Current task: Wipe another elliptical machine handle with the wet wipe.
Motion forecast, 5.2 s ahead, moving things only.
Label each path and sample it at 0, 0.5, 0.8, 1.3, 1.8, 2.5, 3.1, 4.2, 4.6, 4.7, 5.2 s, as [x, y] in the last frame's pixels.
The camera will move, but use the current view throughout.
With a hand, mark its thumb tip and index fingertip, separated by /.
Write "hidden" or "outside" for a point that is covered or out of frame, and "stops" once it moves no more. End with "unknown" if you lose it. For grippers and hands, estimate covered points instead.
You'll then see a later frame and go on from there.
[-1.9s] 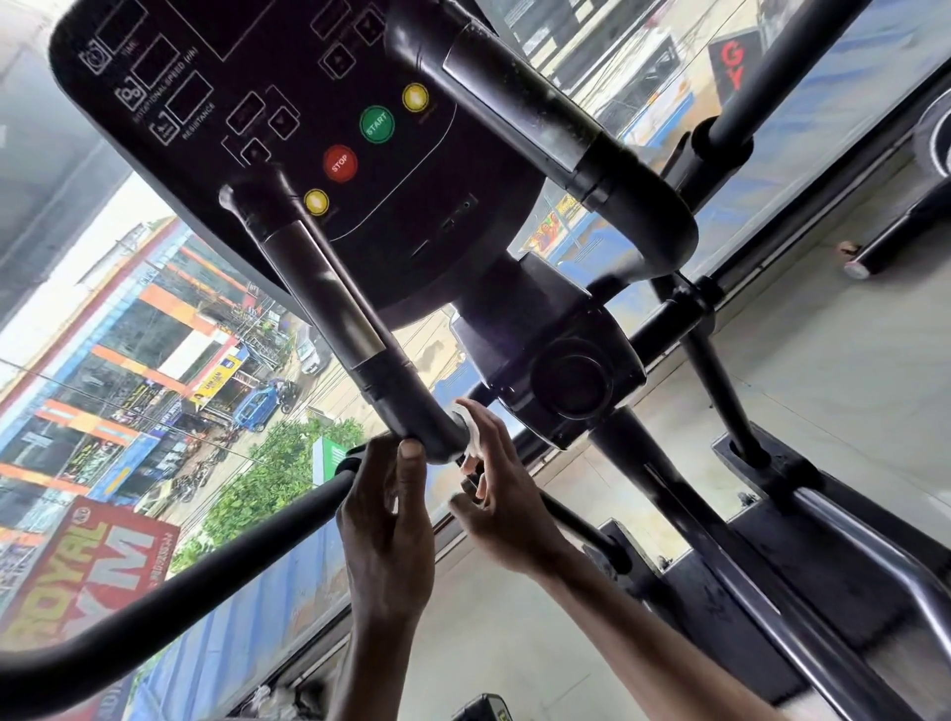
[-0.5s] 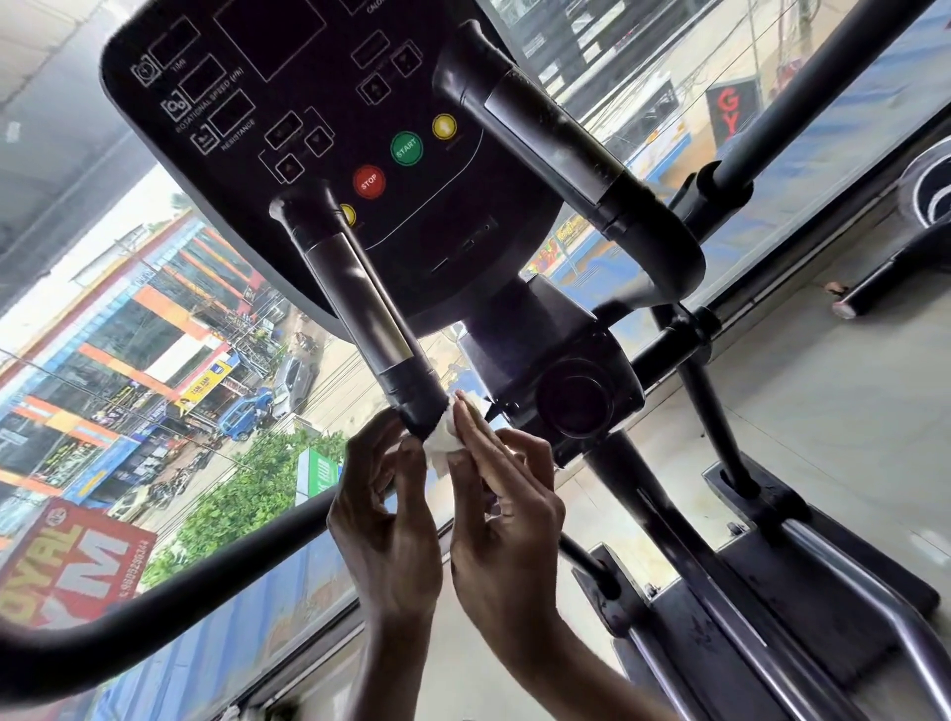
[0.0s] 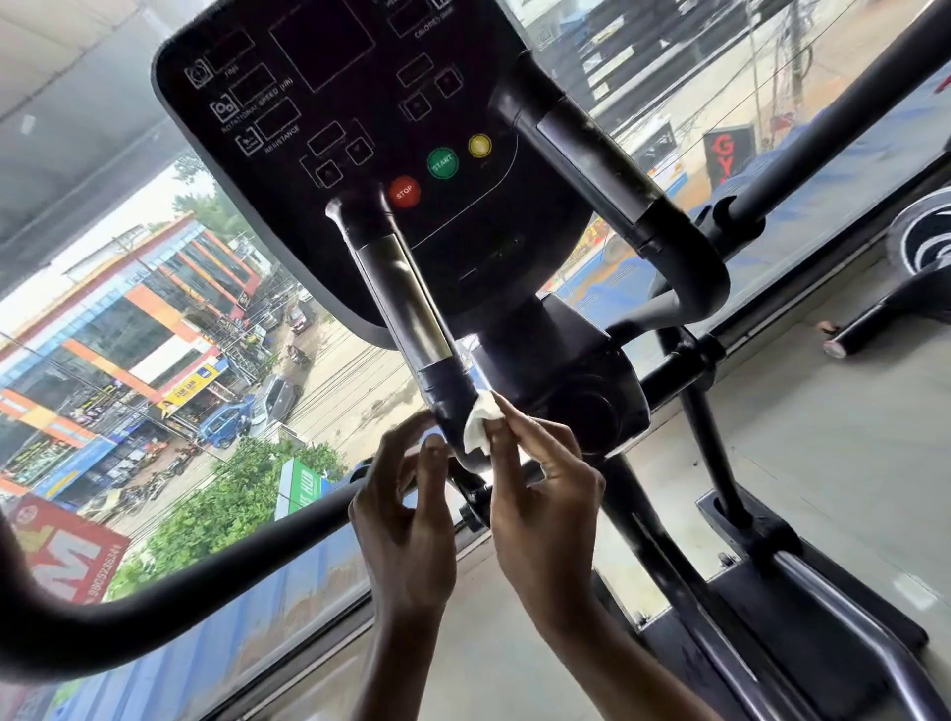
white wet wipe: [478, 421] [429, 343] [414, 321] [407, 299] [357, 226] [367, 307] [406, 382] [451, 545] [425, 532] [408, 503] [440, 434]
left hand: [429, 435]/[440, 414] [423, 417]/[434, 384] [419, 397]/[431, 382] [410, 395]/[418, 372] [416, 388]/[422, 381] [417, 428]/[431, 409] [428, 439]/[449, 428] [447, 536]/[429, 504] [413, 507]/[413, 521] [407, 485]/[396, 507] [445, 472]/[445, 436]
right hand: [492, 417]/[491, 390] [453, 352]/[452, 320] [437, 334]/[433, 300] [409, 308]/[409, 295] [368, 252]/[353, 222] [390, 312]/[387, 325] [425, 385]/[421, 393] [463, 507]/[444, 505] [487, 482]/[479, 480] [510, 469]/[499, 458] [472, 476]/[473, 436]

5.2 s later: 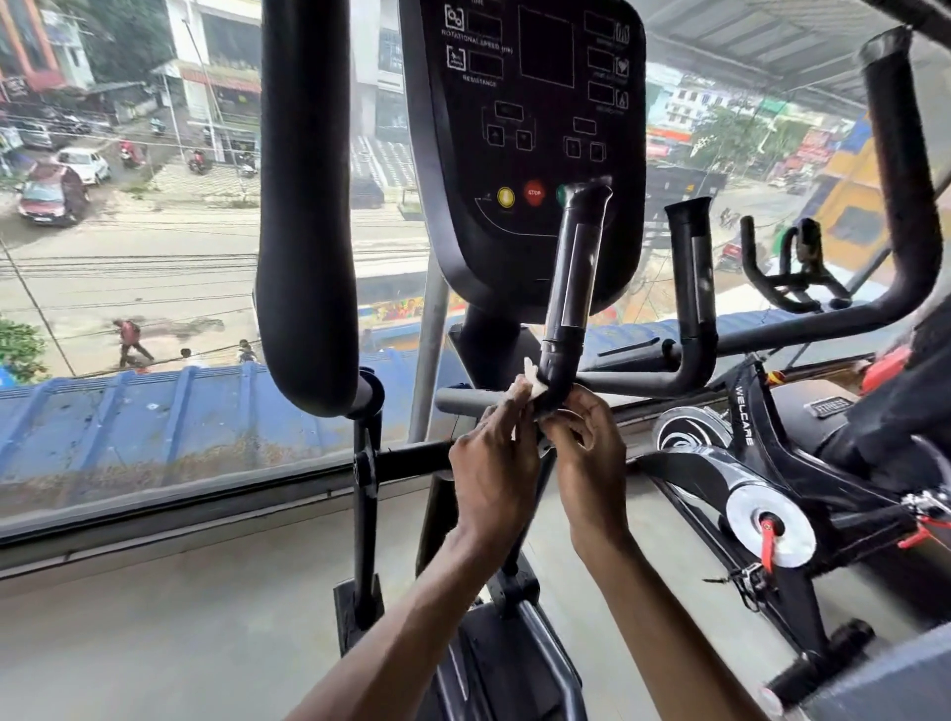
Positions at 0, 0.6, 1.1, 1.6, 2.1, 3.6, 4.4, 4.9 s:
white wet wipe: [530, 378] [536, 396] [547, 379] [534, 392] [494, 413] [481, 401] [463, 404] [454, 395]
left hand: [523, 406]/[526, 381] [518, 415]/[524, 385] [529, 397]/[533, 378] [516, 411]/[520, 386] [478, 430]/[483, 409] [471, 417]/[478, 390] [451, 412]/[460, 391] [447, 398]/[458, 394]

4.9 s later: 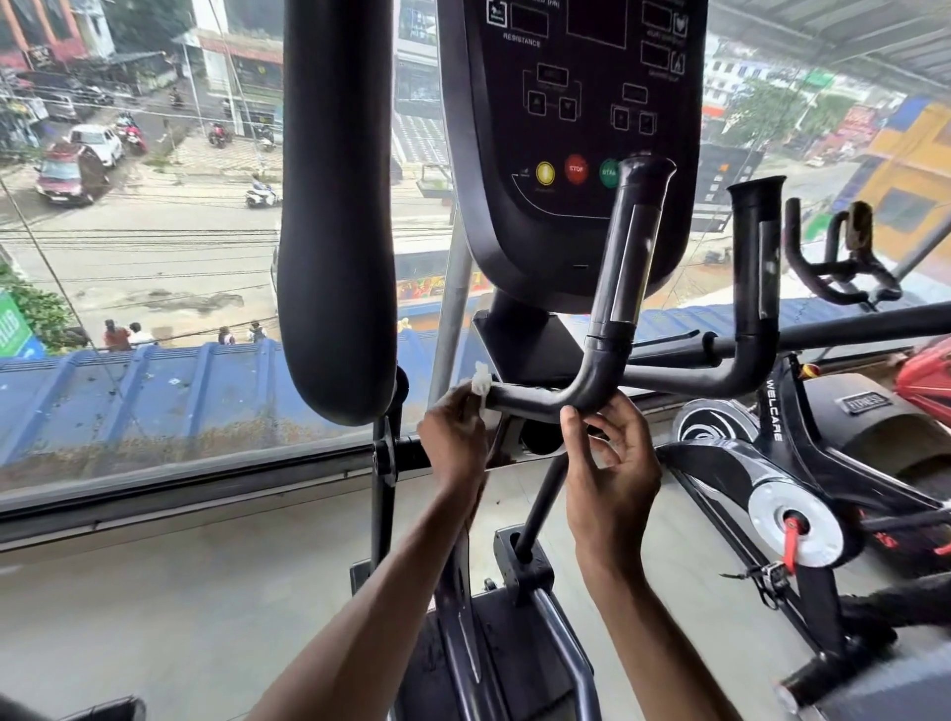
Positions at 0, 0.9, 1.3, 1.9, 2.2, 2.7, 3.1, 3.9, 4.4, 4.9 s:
white wet wipe: [481, 388] [502, 393] [489, 385] [467, 368] [481, 370] [513, 375] [540, 373] [568, 371] [578, 373] [546, 396]
left hand: [474, 391]/[485, 387] [476, 398]/[487, 384] [461, 395]/[476, 376] [469, 372]/[468, 368] [476, 371]/[481, 377] [508, 383]/[513, 376] [526, 382]/[536, 381] [547, 382]/[559, 379] [543, 394]/[560, 372] [521, 396]/[532, 383]

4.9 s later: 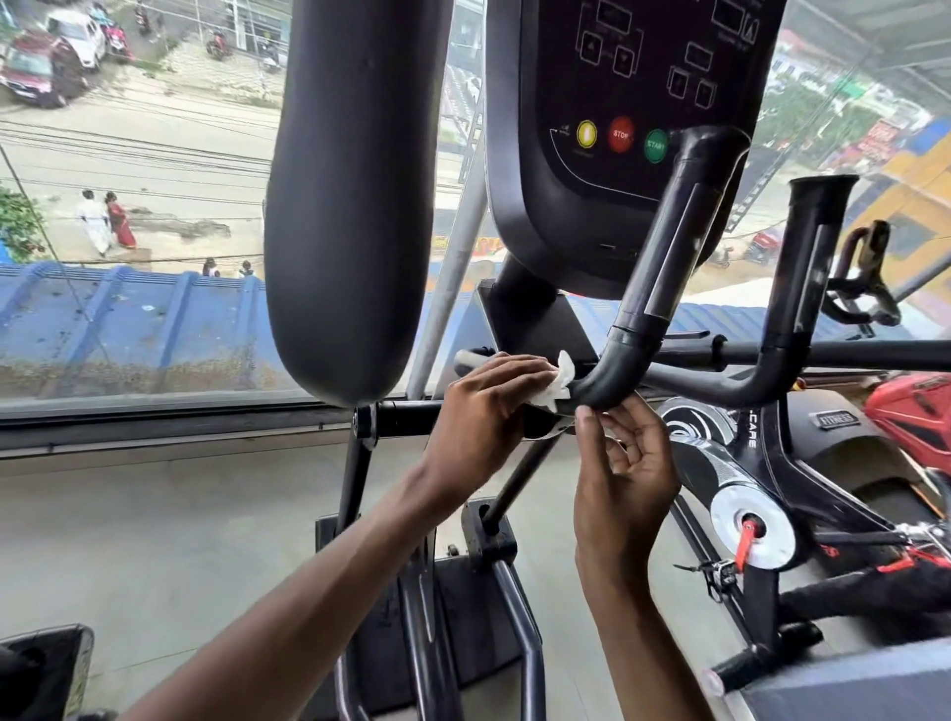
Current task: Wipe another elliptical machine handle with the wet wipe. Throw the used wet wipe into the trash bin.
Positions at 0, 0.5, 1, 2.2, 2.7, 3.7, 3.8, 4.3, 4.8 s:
white wet wipe: [554, 384] [517, 371] [497, 352] [469, 349] [532, 456] outside outside hidden hidden
left hand: [528, 381]/[540, 367] [504, 379]/[510, 360] [459, 374]/[490, 354] [456, 383]/[474, 351] [531, 466]/[550, 447] outside outside unknown
right hand: [588, 412]/[612, 393] [588, 412]/[613, 391] [590, 411]/[616, 391] [590, 414]/[608, 392] [581, 457]/[591, 434] outside outside unknown

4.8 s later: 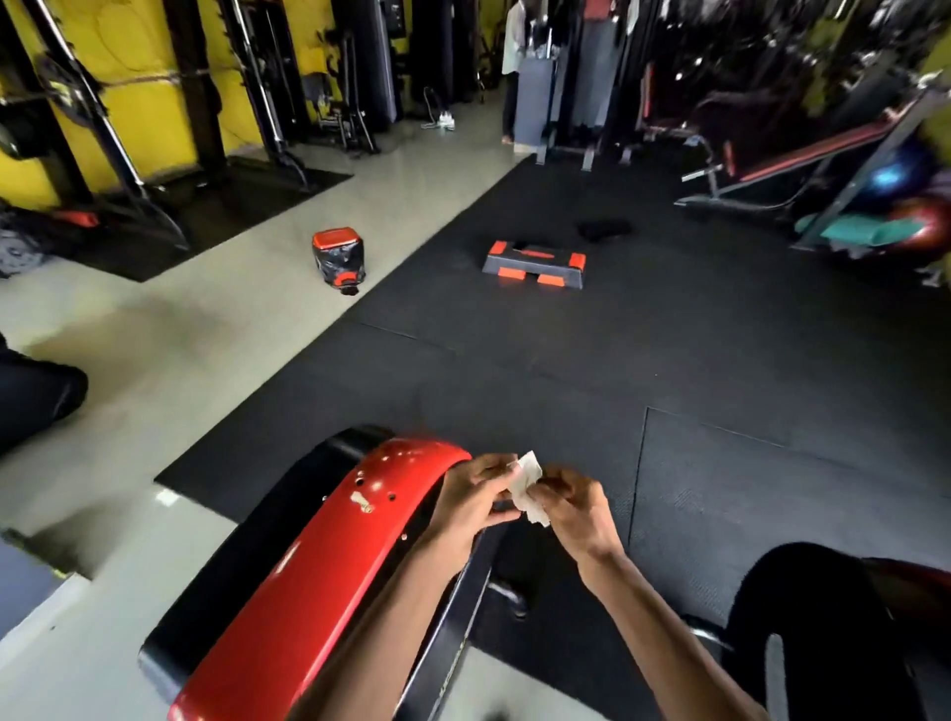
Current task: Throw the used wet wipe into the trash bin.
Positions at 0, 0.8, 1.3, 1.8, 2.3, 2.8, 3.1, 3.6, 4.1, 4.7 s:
white wet wipe: [528, 486] [520, 270] [389, 251] [223, 274] [49, 333] outside outside hidden hidden hidden
left hand: [517, 462]/[521, 459] [503, 274]/[506, 278] [375, 256]/[378, 259] [221, 270]/[223, 282] [48, 325]/[50, 352] outside outside unknown
right hand: [530, 476]/[523, 474] [522, 264]/[522, 273] [391, 244]/[395, 252] [211, 273]/[217, 274] [29, 329]/[25, 329] outside outside unknown

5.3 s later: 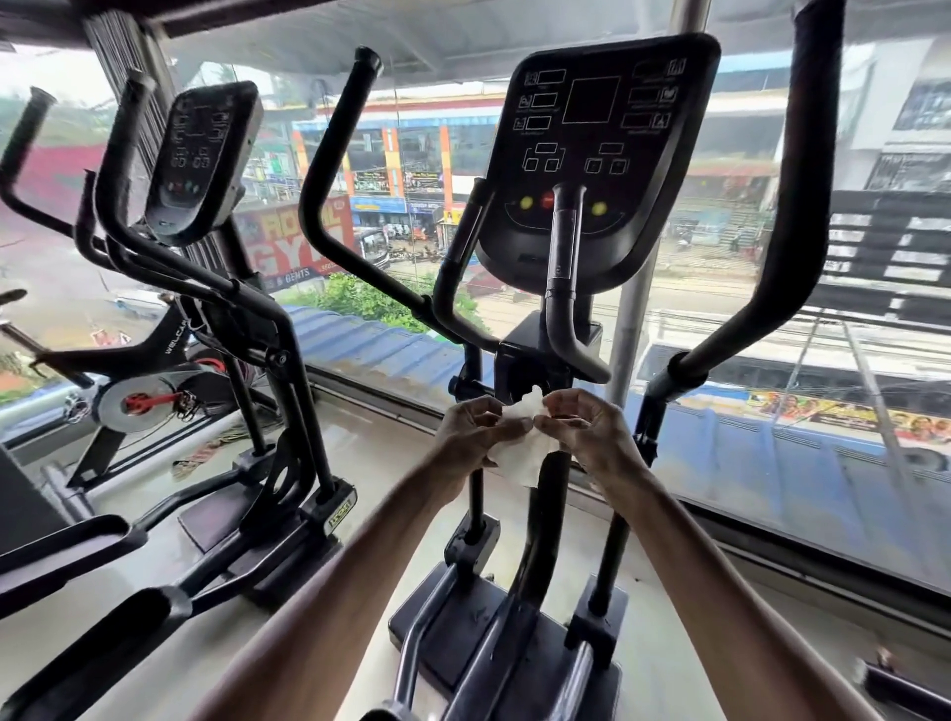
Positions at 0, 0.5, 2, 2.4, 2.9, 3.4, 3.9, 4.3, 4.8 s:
white wet wipe: [523, 439] [545, 420] [534, 417] [544, 403] [556, 437] [548, 415] [553, 426] [555, 428] [557, 420]
left hand: [531, 424]/[518, 424] [530, 428]/[534, 421] [523, 381]/[529, 392] [536, 416]/[536, 407] [564, 438]/[545, 395] [559, 402]/[558, 390] [566, 392]/[554, 377] [544, 385]/[547, 362] [552, 368]/[536, 337]
right hand: [533, 422]/[541, 408] [562, 404]/[562, 385] [552, 408]/[551, 399] [563, 402]/[565, 379] [575, 376]/[571, 387] [577, 376]/[571, 372] [567, 414]/[564, 395] [561, 431]/[561, 413] [559, 419]/[558, 415]

